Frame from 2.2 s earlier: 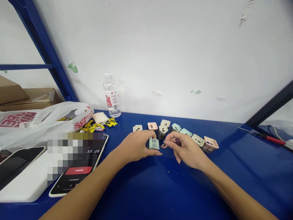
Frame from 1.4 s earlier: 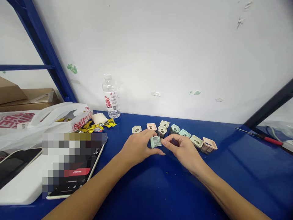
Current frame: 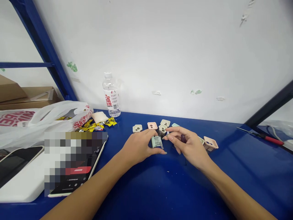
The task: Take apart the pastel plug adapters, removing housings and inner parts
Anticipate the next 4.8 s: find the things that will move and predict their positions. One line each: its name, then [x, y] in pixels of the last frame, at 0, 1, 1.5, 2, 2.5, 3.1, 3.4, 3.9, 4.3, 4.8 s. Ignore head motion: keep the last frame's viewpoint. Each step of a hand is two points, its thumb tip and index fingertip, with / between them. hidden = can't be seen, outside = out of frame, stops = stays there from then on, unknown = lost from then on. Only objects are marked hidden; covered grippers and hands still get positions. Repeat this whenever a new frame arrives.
mint green sharpener lid with blade holder: [157, 142] [157, 142] [158, 143] [158, 143] [153, 137] [153, 137] [153, 136] [152, 135] [153, 136] [158, 143]
small screwdriver with purple and red handle: [183, 138] [176, 141] [175, 141] [179, 143] [168, 153] [169, 154] [176, 149] [187, 141] [188, 140] [185, 142]
small metal blade: [162, 140] [162, 143] [162, 146] [164, 150] hidden hidden hidden [169, 150] [165, 141] [163, 145]
left hand: [166, 152]/[155, 140] [167, 153]/[156, 140] [170, 156]/[158, 142] [168, 154]/[157, 141] [163, 148]/[153, 134] [163, 149]/[153, 135] [162, 147]/[153, 133] [162, 147]/[153, 134] [163, 148]/[153, 134] [168, 161]/[159, 141]
right hand: [167, 135]/[165, 132] [162, 138]/[166, 146] [161, 137]/[167, 146] [160, 146]/[169, 145] [168, 154]/[163, 154] [169, 155]/[165, 156] [171, 149]/[165, 152] [168, 140]/[167, 145] [169, 143]/[168, 142] [168, 144]/[170, 137]

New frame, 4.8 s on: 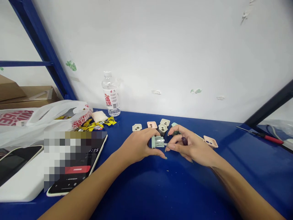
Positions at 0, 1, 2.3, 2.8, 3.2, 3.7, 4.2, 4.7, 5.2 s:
mint green sharpener lid with blade holder: [157, 142] [158, 142] [152, 142] [153, 144] stops
small screwdriver with purple and red handle: [185, 141] [184, 141] [180, 147] [183, 142] [189, 131] [187, 130] [187, 132] [184, 133] [184, 134]
small metal blade: [162, 144] [160, 146] [155, 145] [153, 147] [155, 147] hidden hidden hidden hidden
left hand: [167, 160]/[159, 141] [167, 157]/[158, 140] [159, 149]/[158, 142] [158, 150]/[163, 143] [166, 154]/[168, 141] [164, 145]/[168, 141] [162, 145]/[166, 142] [161, 145]/[166, 145] [163, 148]/[166, 142]
right hand: [167, 143]/[170, 136] [170, 136]/[169, 136] [173, 132]/[178, 149] [180, 124]/[181, 141] [195, 113]/[188, 129] [194, 114]/[186, 129] [191, 116]/[188, 129] [181, 127]/[185, 130] [182, 129]/[184, 132]

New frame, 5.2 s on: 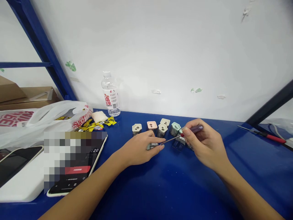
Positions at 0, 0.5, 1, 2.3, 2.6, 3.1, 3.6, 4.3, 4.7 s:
mint green sharpener lid with blade holder: [152, 146] [154, 147] [155, 147] hidden [156, 152] [156, 154] [156, 154] [141, 131] [142, 133]
small screwdriver with purple and red handle: [184, 134] [181, 135] [180, 137] [173, 142] [173, 141] [171, 144] [171, 144] [162, 138] [162, 140]
small metal blade: hidden [155, 149] [156, 150] hidden [157, 154] [157, 157] [157, 157] hidden hidden
left hand: [163, 148]/[166, 142] [168, 158]/[165, 136] [171, 163]/[167, 138] unknown
right hand: [182, 129]/[184, 132] [179, 132]/[181, 135] [178, 134]/[179, 135] [177, 143]/[176, 119] [178, 142]/[177, 117] [176, 144]/[170, 128] [176, 144]/[167, 132] [166, 138]/[163, 134] [164, 141]/[160, 136]

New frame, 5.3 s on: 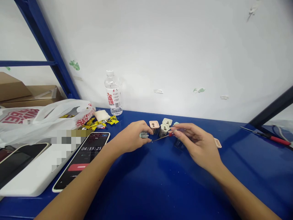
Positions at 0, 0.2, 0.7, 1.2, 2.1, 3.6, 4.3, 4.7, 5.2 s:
mint green sharpener lid with blade holder: [144, 134] [145, 136] [146, 137] [147, 140] [151, 142] [156, 147] stops
small screwdriver with purple and red handle: [172, 134] [177, 130] [179, 130] [177, 134] [176, 137] [174, 142] [171, 144] stops
left hand: [152, 141]/[153, 136] [155, 143]/[156, 136] [157, 139]/[158, 141] [157, 141]/[158, 143] [161, 150]/[159, 144] [170, 170]/[164, 148] unknown
right hand: [175, 133]/[173, 128] [182, 128]/[181, 123] [184, 128]/[183, 122] [183, 135]/[178, 121] [181, 138]/[178, 125] [180, 142]/[172, 129] [175, 148]/[168, 135] [173, 148]/[168, 135] [177, 147]/[170, 130]

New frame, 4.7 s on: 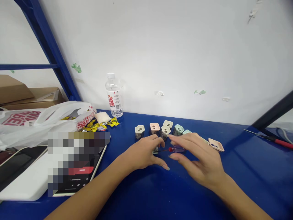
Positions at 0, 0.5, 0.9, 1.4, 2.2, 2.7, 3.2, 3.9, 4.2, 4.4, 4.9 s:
mint green sharpener lid with blade holder: [156, 150] [155, 149] [155, 147] [148, 131] [144, 127] [157, 136] [157, 136] [158, 140] [159, 139] [156, 141] [156, 145]
small screwdriver with purple and red handle: [173, 149] [172, 147] [173, 144] [189, 128] [195, 143] hidden hidden hidden hidden hidden hidden
smoky clear rectangular housing: [182, 147] [182, 147] [182, 147] [182, 147] [184, 144] [173, 136] [169, 138] [168, 141] [169, 143] [166, 145] [166, 149]
left hand: [171, 172]/[166, 149] [171, 170]/[166, 148] [158, 154]/[164, 145] [152, 136]/[151, 126] [155, 132]/[150, 122] [166, 150]/[159, 131] [168, 156]/[160, 133] [170, 163]/[165, 130] [169, 143]/[165, 131] [149, 125]/[166, 133] [150, 126]/[164, 141]
right hand: [174, 151]/[169, 139] [178, 151]/[171, 133] [179, 144]/[173, 134] [196, 124]/[192, 113] [179, 145]/[187, 139] [174, 140]/[177, 133] [169, 144]/[171, 136] [165, 146]/[165, 140] [165, 145]/[160, 143] [164, 144]/[158, 145] [163, 146]/[156, 150]

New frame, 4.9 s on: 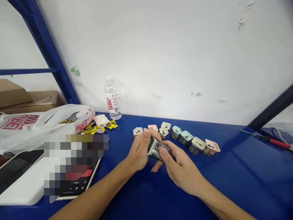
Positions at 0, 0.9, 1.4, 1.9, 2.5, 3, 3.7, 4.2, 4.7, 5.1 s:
mint green sharpener lid with blade holder: [152, 147] [139, 141] [136, 135] [131, 129] stops
small screwdriver with purple and red handle: hidden hidden hidden hidden [165, 156] [166, 157] [169, 158] [171, 159] [180, 150] [179, 152]
smoky clear rectangular housing: [162, 151] [142, 150] [137, 142] hidden hidden hidden hidden hidden [130, 136] [130, 136]
cream hexagonal sharpener lid: [163, 131] [163, 131] [164, 132] [160, 146] [152, 148] [148, 147] [148, 139] [149, 138] [155, 135] [154, 135]
smoky clear hexagonal housing: [162, 138] [162, 138] [162, 139] [158, 155] [167, 152] [170, 153] [170, 147] hidden hidden hidden
clear plastic blade holder: hidden hidden hidden hidden [158, 151] [157, 156] [157, 156] [157, 154] [163, 142] [161, 143]
left hand: [148, 129]/[161, 143] [145, 150]/[143, 138] [139, 143]/[140, 130] [157, 161]/[160, 136] [157, 157]/[158, 148] [149, 156]/[152, 147] [152, 137]/[154, 134] [152, 131]/[156, 128] [159, 134]/[161, 131] [159, 135]/[160, 132]
right hand: [160, 148]/[154, 152] [166, 141]/[166, 138] [163, 142]/[164, 137] [161, 154]/[164, 153] [165, 161]/[161, 147] [169, 160]/[159, 148] [178, 147]/[164, 140] [165, 153]/[160, 157] [164, 144]/[165, 149] [161, 147]/[164, 152]

